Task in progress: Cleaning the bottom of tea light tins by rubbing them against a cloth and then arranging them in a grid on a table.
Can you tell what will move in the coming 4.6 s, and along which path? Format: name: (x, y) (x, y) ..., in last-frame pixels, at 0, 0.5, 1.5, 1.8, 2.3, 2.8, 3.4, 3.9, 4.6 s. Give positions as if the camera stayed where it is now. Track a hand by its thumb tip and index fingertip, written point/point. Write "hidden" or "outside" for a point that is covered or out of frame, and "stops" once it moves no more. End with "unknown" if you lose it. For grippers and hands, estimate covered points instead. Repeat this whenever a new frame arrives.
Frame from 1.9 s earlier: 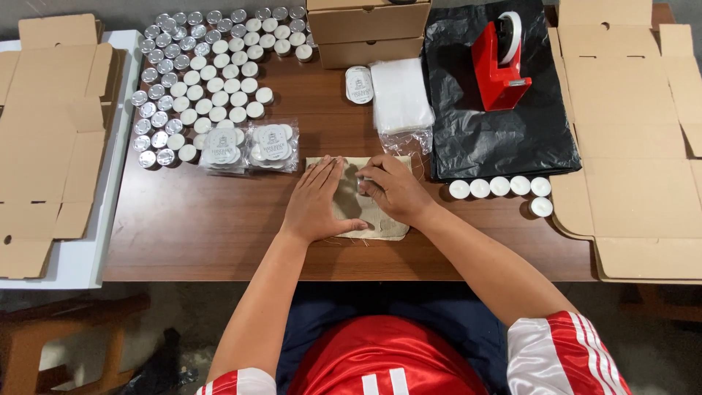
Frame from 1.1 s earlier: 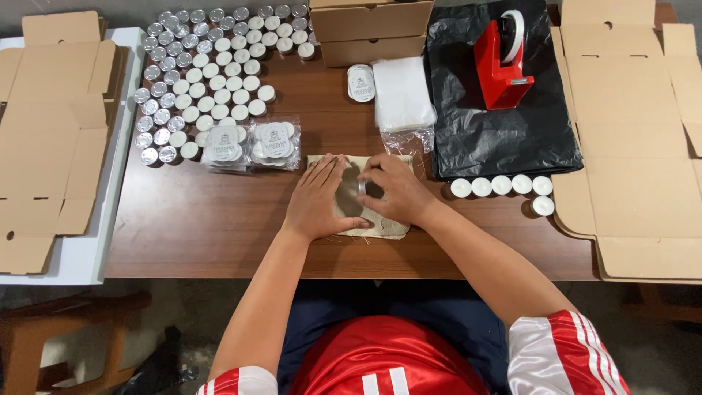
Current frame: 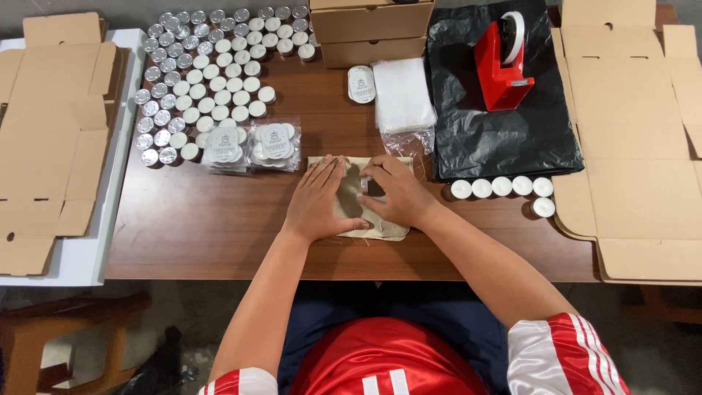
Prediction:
right hand: (358, 198)/(363, 176) (365, 182)/(364, 177) (359, 199)/(365, 190) (356, 203)/(361, 178) (364, 189)/(362, 181) (362, 194)/(361, 179) (361, 192)/(360, 176) (364, 199)/(367, 192) (361, 201)/(364, 187)

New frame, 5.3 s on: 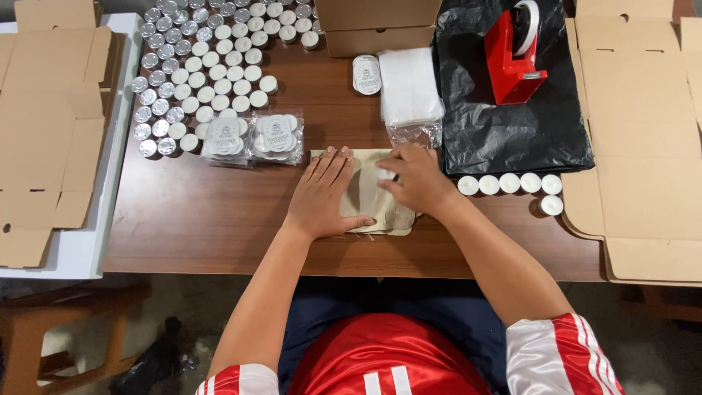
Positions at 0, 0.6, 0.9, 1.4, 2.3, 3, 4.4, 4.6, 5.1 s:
tea light candle in silver tin: (386, 173) (395, 165) (367, 197) (378, 180) (368, 179) (367, 177) (367, 180) (369, 177) (369, 175)
right hand: (379, 182)/(379, 166) (383, 176)/(383, 160) (361, 208)/(357, 192) (376, 195)/(376, 170) (363, 192)/(369, 168) (366, 191)/(370, 168) (364, 188)/(367, 168) (365, 191)/(370, 166) (367, 181)/(371, 166)

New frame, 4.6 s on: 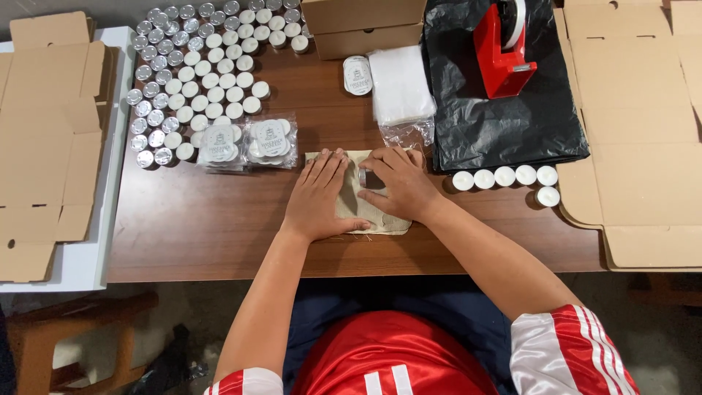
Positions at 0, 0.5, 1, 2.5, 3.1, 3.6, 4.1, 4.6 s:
tea light candle in silver tin: (363, 179) (363, 177) (364, 177) (363, 183) (365, 188) (362, 184) (391, 201) (390, 199)
right hand: (360, 193)/(364, 168) (362, 183)/(365, 168) (362, 182)/(361, 163) (363, 194)/(365, 174) (359, 196)/(365, 185) (358, 194)/(362, 175) (402, 212)/(381, 188) (382, 213)/(383, 187)

